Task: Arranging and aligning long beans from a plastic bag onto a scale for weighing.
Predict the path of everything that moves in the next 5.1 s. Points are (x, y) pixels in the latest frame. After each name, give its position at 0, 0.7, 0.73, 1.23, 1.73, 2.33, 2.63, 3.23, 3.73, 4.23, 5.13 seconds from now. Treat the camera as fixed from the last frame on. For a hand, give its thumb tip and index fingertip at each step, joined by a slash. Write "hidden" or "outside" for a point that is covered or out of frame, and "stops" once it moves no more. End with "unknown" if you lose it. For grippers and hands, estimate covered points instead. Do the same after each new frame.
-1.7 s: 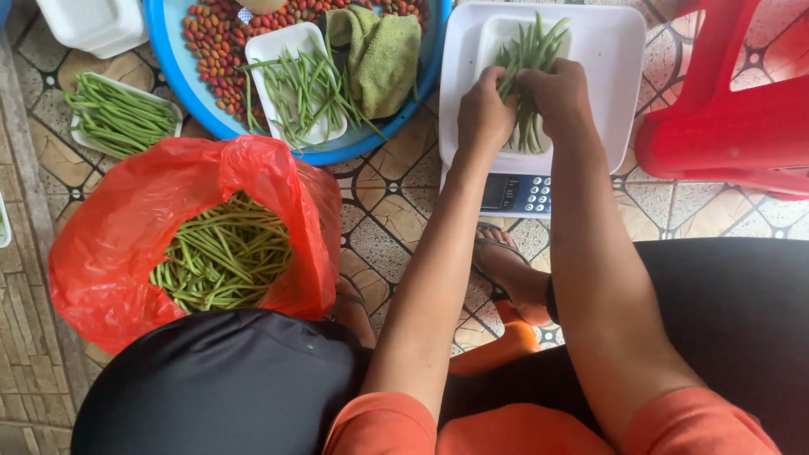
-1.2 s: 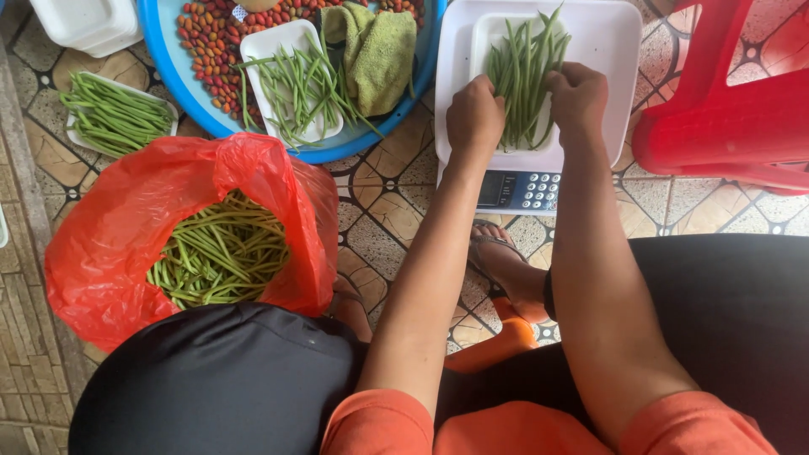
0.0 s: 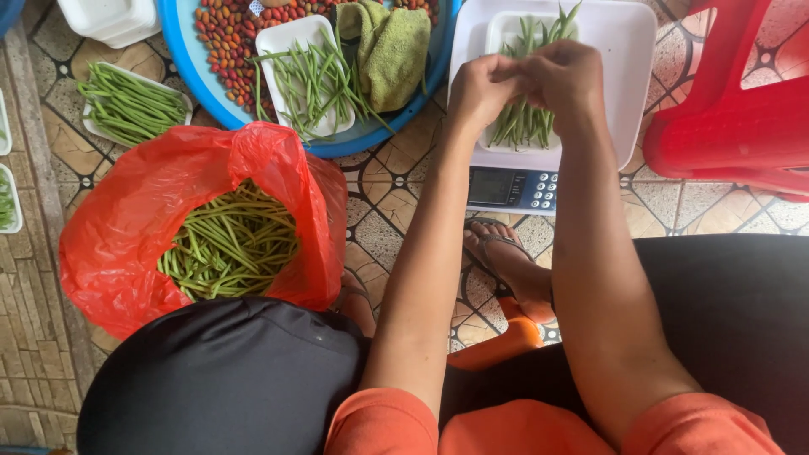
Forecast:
bunch of green beans: (523, 111) (529, 81) (529, 81) (536, 76) stops
bundle of green beans: hidden hidden hidden hidden hidden hidden (160, 278) (204, 237) (249, 213) (265, 221) (226, 241)
left hand: (533, 80)/(525, 70) (490, 89)/(492, 98) (495, 89)/(493, 97) (398, 29)/(382, 57) (115, 189)/(119, 184) (241, 243)/(236, 252) (167, 310)/(178, 304) (185, 230)/(186, 228) (249, 260)/(249, 261) (217, 233)/(197, 231) (155, 272)/(170, 274)
right hand: (521, 64)/(528, 68) (559, 98)/(553, 84) (564, 98)/(556, 83) unknown

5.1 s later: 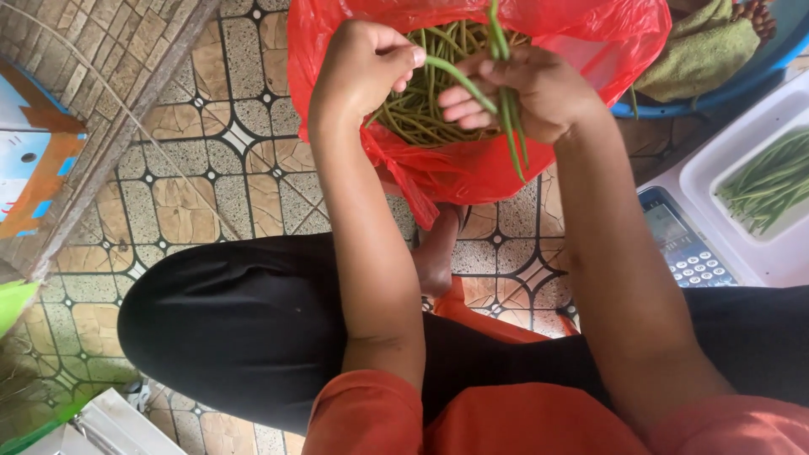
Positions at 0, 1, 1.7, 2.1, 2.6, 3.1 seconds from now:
bundle of green beans: (506, 82) (520, 68) (531, 72) (536, 69) (522, 74) (508, 76)
left hand: (417, 52)/(423, 65) (403, 69)/(406, 59) (411, 44)/(407, 31) (412, 38)/(407, 32) (410, 26)/(416, 16) (465, 41)/(469, 28)
right hand: (483, 65)/(455, 73) (491, 65)/(480, 66) (492, 73)/(482, 75) (503, 61)/(489, 63) (482, 71)/(470, 77) (482, 52)/(464, 42)

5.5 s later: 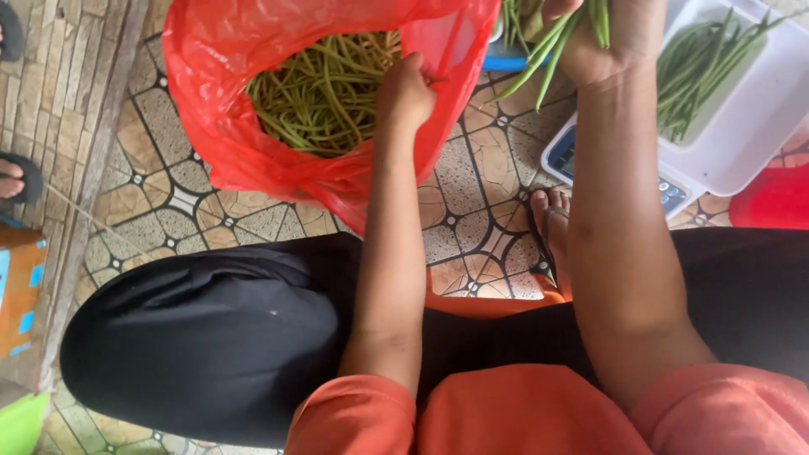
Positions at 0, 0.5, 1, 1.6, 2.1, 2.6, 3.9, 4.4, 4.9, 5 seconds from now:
bundle of green beans: hidden (582, 28) (600, 13) (585, 20) (583, 18) (521, 36) (434, 50) (404, 89) (432, 67) (438, 63)
left hand: (431, 92)/(437, 83) outside/(582, 5) (578, 17)/(581, 11) (524, 98)/(539, 83) (536, 92)/(541, 85) (341, 92)/(312, 99) (333, 74)/(334, 58) (375, 94)/(383, 62) (324, 107)/(322, 105) (339, 78)/(340, 83)

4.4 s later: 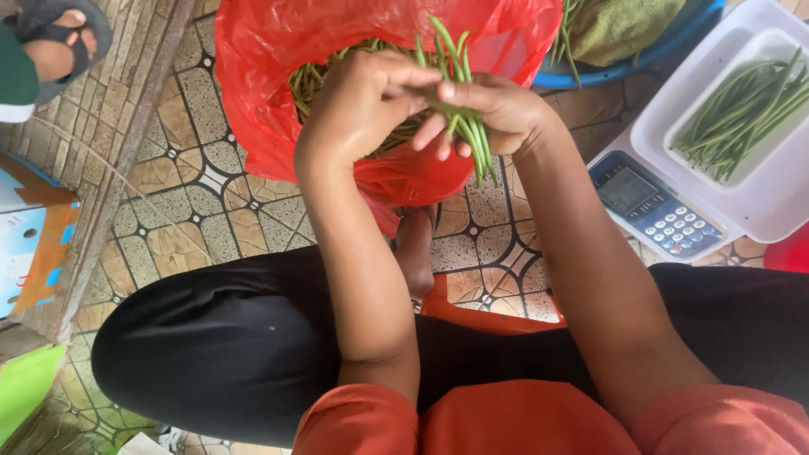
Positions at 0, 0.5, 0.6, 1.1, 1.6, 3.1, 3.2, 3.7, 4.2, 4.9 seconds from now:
bundle of green beans: (458, 99) (486, 78) (491, 74) (515, 61) (576, 40) (696, 57) (684, 58) (607, 41) (605, 36) (528, 64)
single green bean: hidden hidden hidden (413, 103) (521, 60) hidden hidden hidden hidden hidden
left hand: (430, 102)/(442, 71) (366, 103)/(364, 101) (385, 76)/(386, 82) (418, 110)/(423, 112) (513, 86)/(526, 94) (601, 24)/(598, 23) (476, 46)/(479, 32) (425, 67)/(406, 71) (409, 57)/(377, 24) (401, 30)/(414, 27)
right hand: (440, 91)/(406, 114) (470, 31)/(446, 78) (459, 61)/(449, 73) (481, 58)/(482, 63) (537, 25)/(533, 32) (686, 25)/(670, 4) (679, 19)/(665, 5) (593, 13)/outside (587, 8)/outside (500, 54)/(480, 37)

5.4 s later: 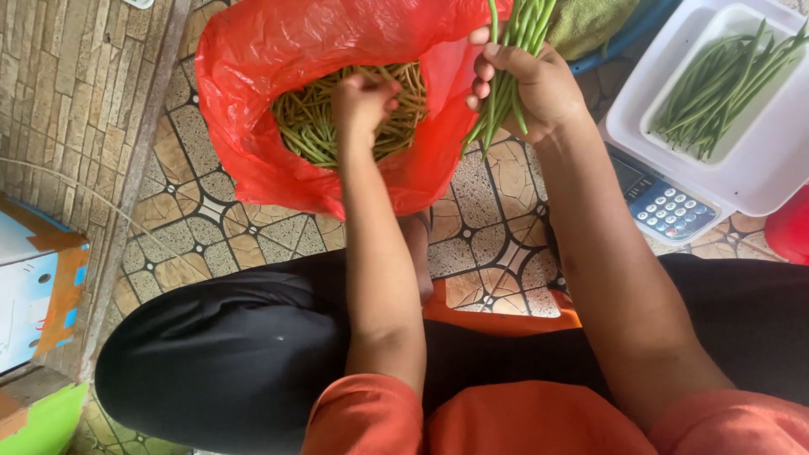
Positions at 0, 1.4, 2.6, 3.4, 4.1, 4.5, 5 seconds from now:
bundle of green beans: (512, 63) (523, 50) (525, 37) (493, 55) (479, 63) (477, 69) (487, 64)
single green bean: hidden hidden hidden hidden (406, 145) (442, 93) hidden
left hand: (395, 89)/(394, 85) (425, 5)/outside (407, 47)/(420, 48) (389, 104)/(389, 115) (369, 135)/(391, 131) (342, 65)/(362, 52) (393, 85)/(386, 64)
right hand: (484, 49)/(471, 40) (497, 40)/(487, 47) (517, 3)/(514, 9) (464, 34)/(463, 41) (448, 77)/(437, 86) (445, 101)/(441, 88) (459, 81)/(457, 70)

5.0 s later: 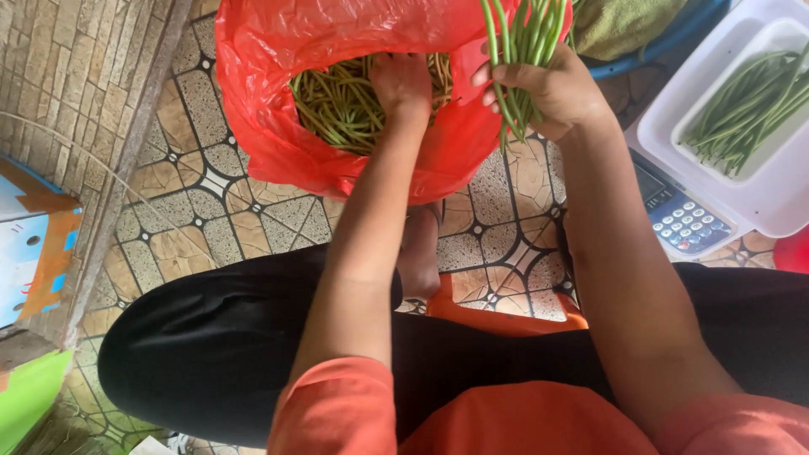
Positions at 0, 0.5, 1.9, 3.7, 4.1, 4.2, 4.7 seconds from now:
bundle of green beans: (523, 61) (527, 57) (470, 63) (472, 77) (464, 82) (474, 75) (477, 75)
left hand: (412, 72)/(407, 49) (366, 84)/(371, 88) (428, 41)/(440, 32) (405, 38)/(424, 44) (356, 59)/(369, 58) (334, 86)/(346, 56) (340, 68)/(337, 71)
right hand: (492, 76)/(491, 63) (496, 62)/(494, 53) (459, 32)/(452, 32) (447, 63)/(428, 72) (436, 69)/(423, 57) (448, 58)/(435, 47) (449, 52)/(444, 46)

